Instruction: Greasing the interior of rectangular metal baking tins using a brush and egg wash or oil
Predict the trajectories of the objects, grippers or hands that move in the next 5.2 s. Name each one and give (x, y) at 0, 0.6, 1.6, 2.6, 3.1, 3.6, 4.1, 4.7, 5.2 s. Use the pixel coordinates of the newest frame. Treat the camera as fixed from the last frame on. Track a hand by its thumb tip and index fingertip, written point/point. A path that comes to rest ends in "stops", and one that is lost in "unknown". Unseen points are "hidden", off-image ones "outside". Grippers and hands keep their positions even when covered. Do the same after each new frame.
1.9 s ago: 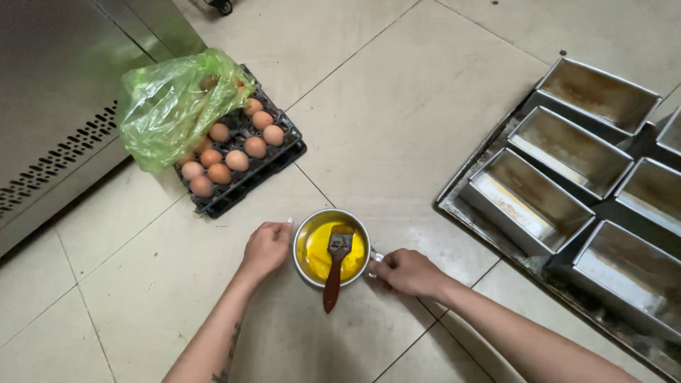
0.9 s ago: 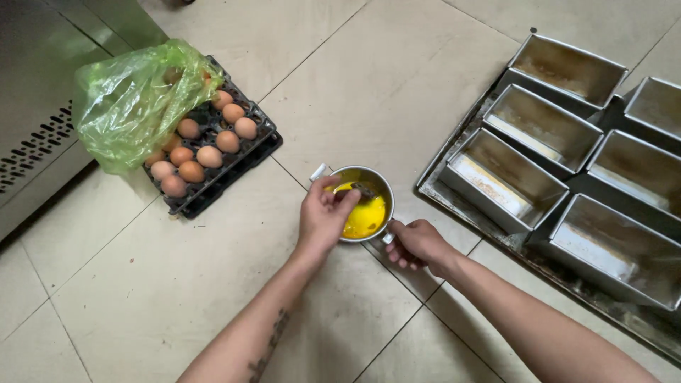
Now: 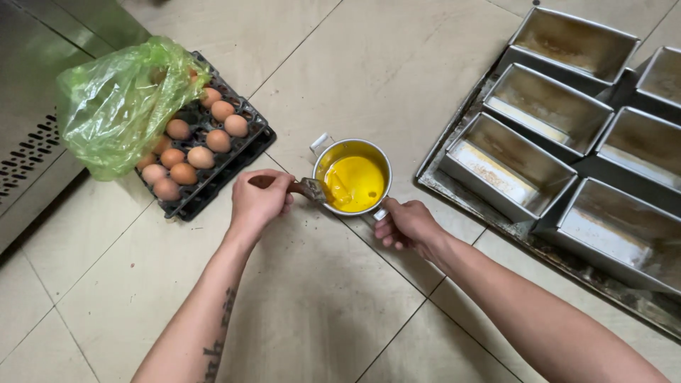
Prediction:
small metal pot with two handles: (352, 178) (353, 177) (352, 172) (370, 181) stops
wooden-handled pastry brush: (295, 187) (322, 165) (298, 168) (315, 172) (362, 203) (411, 225) outside outside outside
rectangular metal loaf tin: (509, 170) (509, 170) (509, 170) (509, 170) (538, 165) (610, 259) (559, 280) (589, 285) (615, 301)
left hand: (286, 181)/(294, 181) (316, 163)/(317, 161) (288, 168)/(292, 163) (297, 173)/(305, 161) (323, 182)/(325, 171) (363, 199)/(362, 189) (540, 270)/(542, 256) (533, 262)/(537, 264) (550, 278)/(533, 288)
right hand: (384, 203)/(379, 226) (381, 199)/(382, 229) (378, 197)/(369, 229) (413, 203)/(415, 212) (513, 209)/(576, 151) (537, 278)/(607, 201) (509, 304)/(582, 235) (520, 304)/(594, 239) (531, 302)/(608, 234)

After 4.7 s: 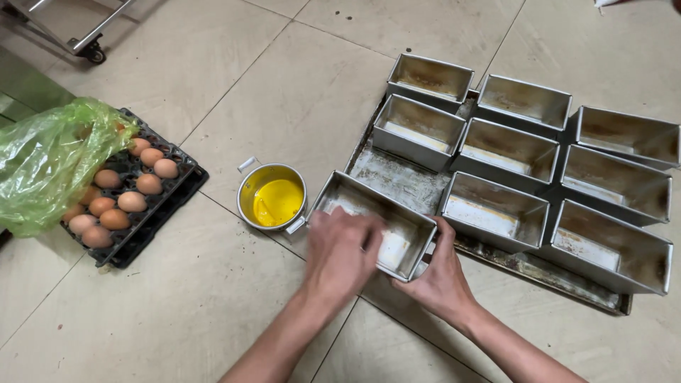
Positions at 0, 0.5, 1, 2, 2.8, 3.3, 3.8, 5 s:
wooden-handled pastry brush: (369, 238) (377, 241) (394, 254) (327, 219) (352, 218) (348, 200) (338, 180) (465, 206)
rectangular metal loaf tin: (372, 226) (374, 225) (376, 218) (369, 227) (366, 211) (377, 200) (390, 177) (412, 153)
left hand: (375, 233)/(381, 235) (388, 242)/(382, 254) (401, 257)/(404, 252) (337, 214)/(339, 210) (363, 215)/(362, 212) (355, 192)/(351, 206) (347, 171)/(346, 176) (447, 248)/(463, 219)
right hand: (394, 278)/(432, 216) (398, 273)/(432, 209) (401, 260)/(439, 205) (387, 272)/(417, 198) (382, 261)/(417, 171) (409, 248)/(423, 163) (418, 226)/(441, 152) (435, 194)/(495, 176)

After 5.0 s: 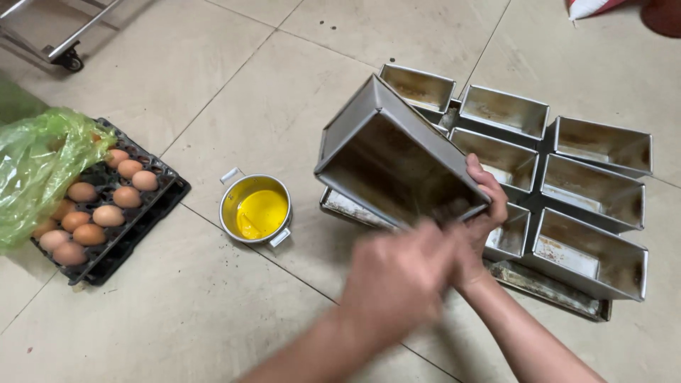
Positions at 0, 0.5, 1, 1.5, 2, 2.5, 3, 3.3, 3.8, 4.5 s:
wooden-handled pastry brush: (451, 216) (419, 223) (444, 255) (412, 248) (242, 201) (237, 187) (245, 204) (319, 227) (371, 258) (364, 231)
rectangular metal loaf tin: (399, 162) (404, 164) (405, 154) (379, 168) (381, 171) (385, 176) (376, 172) (360, 187) (338, 200) (357, 190)
left hand: (434, 259)/(450, 230) (427, 214)/(426, 197) (449, 269)/(448, 256) (422, 236)/(421, 232) (247, 195)/(247, 194) (241, 178)/(241, 180) (246, 209)/(248, 203) (322, 239)/(333, 218) (368, 267)/(371, 267) (367, 245)/(377, 226)
right hand: (422, 203)/(481, 185) (419, 209)/(484, 184) (411, 214)/(482, 174) (406, 214)/(449, 189) (405, 226)/(439, 160) (406, 227)/(440, 166) (405, 217)/(426, 152) (391, 225)/(403, 162) (377, 240)/(390, 193) (396, 227)/(409, 181)

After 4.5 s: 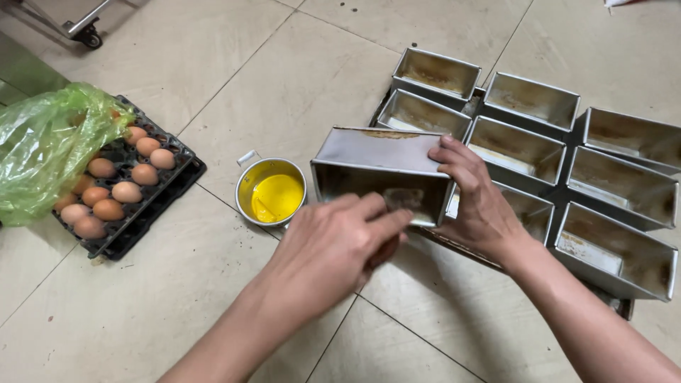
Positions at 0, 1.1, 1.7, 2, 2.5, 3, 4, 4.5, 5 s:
wooden-handled pastry brush: (394, 218) (346, 230) (366, 217) (375, 228) (408, 247) (346, 218) (390, 249) (342, 217) (387, 229)
rectangular metal loaf tin: (383, 177) (399, 175) (399, 170) (397, 168) (383, 170) (385, 177) stops
left hand: (396, 232)/(407, 213) (348, 240)/(357, 225) (361, 229)/(370, 212) (366, 232)/(385, 216) (399, 267)/(404, 263) (329, 214)/(353, 202) (387, 249)/(401, 235) (333, 217)/(349, 205) (370, 246)/(396, 222)
right hand: (419, 217)/(439, 169) (436, 213)/(459, 172) (431, 203)/(457, 160) (428, 205)/(454, 159) (417, 203)/(444, 167) (412, 215)/(443, 168) (416, 223)/(439, 178) (421, 219)/(455, 180) (420, 219)/(449, 174)

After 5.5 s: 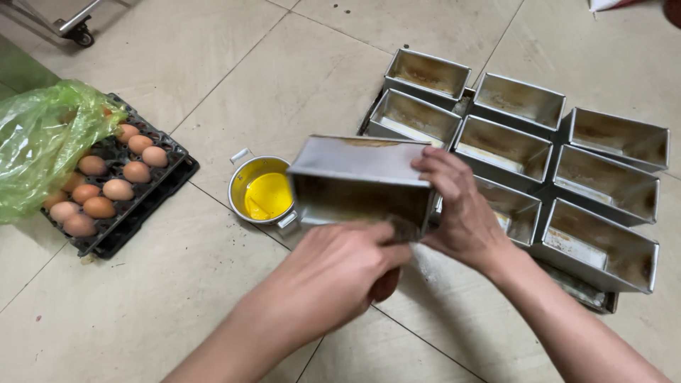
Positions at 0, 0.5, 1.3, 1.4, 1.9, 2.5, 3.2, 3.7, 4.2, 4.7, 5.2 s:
wooden-handled pastry brush: (394, 253) (362, 222) (369, 254) (366, 247) (367, 263) (343, 268) (364, 286) (334, 239) (357, 235) (363, 261) (378, 269)
rectangular metal loaf tin: (364, 188) (361, 274) (382, 274) (377, 280) (396, 264) (412, 266) (408, 275) (407, 276) (402, 295) (400, 294) (397, 283)
left hand: (381, 271)/(395, 266) (376, 226)/(380, 218) (382, 256)/(387, 266) (374, 250)/(379, 246) (382, 266)/(377, 278) (370, 262)/(367, 272) (371, 295)/(369, 299) (353, 240)/(351, 249) (374, 250)/(373, 250) (357, 279)/(335, 283) (386, 273)/(362, 290)
right hand: (395, 227)/(420, 174) (404, 288)/(399, 214) (426, 284)/(411, 213) (423, 292)/(405, 219) (434, 278)/(422, 209) (458, 275)/(436, 203) (451, 285)/(422, 206) (450, 281)/(425, 211) (451, 292)/(418, 227) (453, 292)/(417, 222) (450, 290)/(415, 212)

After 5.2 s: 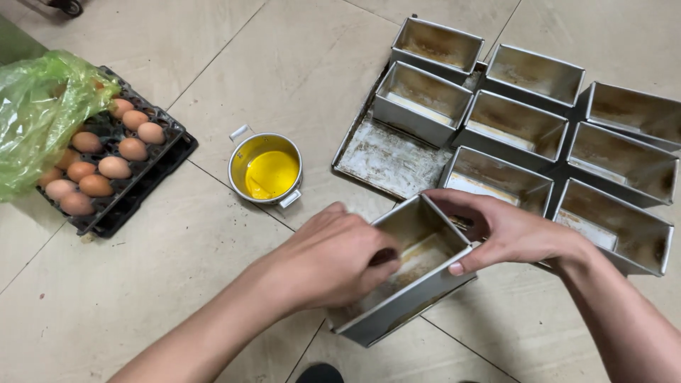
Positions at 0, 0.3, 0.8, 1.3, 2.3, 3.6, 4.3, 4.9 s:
wooden-handled pastry brush: (383, 256) (369, 216) (375, 220) (391, 261) (352, 256) (233, 159) (241, 155) (202, 132)
rectangular metal loaf tin: (402, 268) (396, 267) (387, 273) (405, 254) (419, 252) (371, 152) stops
rectangular metal loaf tin: (422, 101) (422, 101) (422, 101) (422, 101) (422, 101) (409, 93) (388, 75) (361, 229)
left hand: (391, 261)/(366, 278) (397, 218)/(402, 233) (401, 224)/(400, 221) (404, 264)/(403, 267) (376, 260)/(367, 258) (233, 160)/(239, 153) (241, 148)/(242, 152) (198, 124)/(202, 124)
right hand: (458, 278)/(422, 195) (455, 273)/(426, 199) (450, 281)/(421, 201) (452, 272)/(427, 193) (477, 267)/(448, 180) (434, 139)/(460, 75) (415, 120)/(453, 55) (386, 285)/(427, 212)

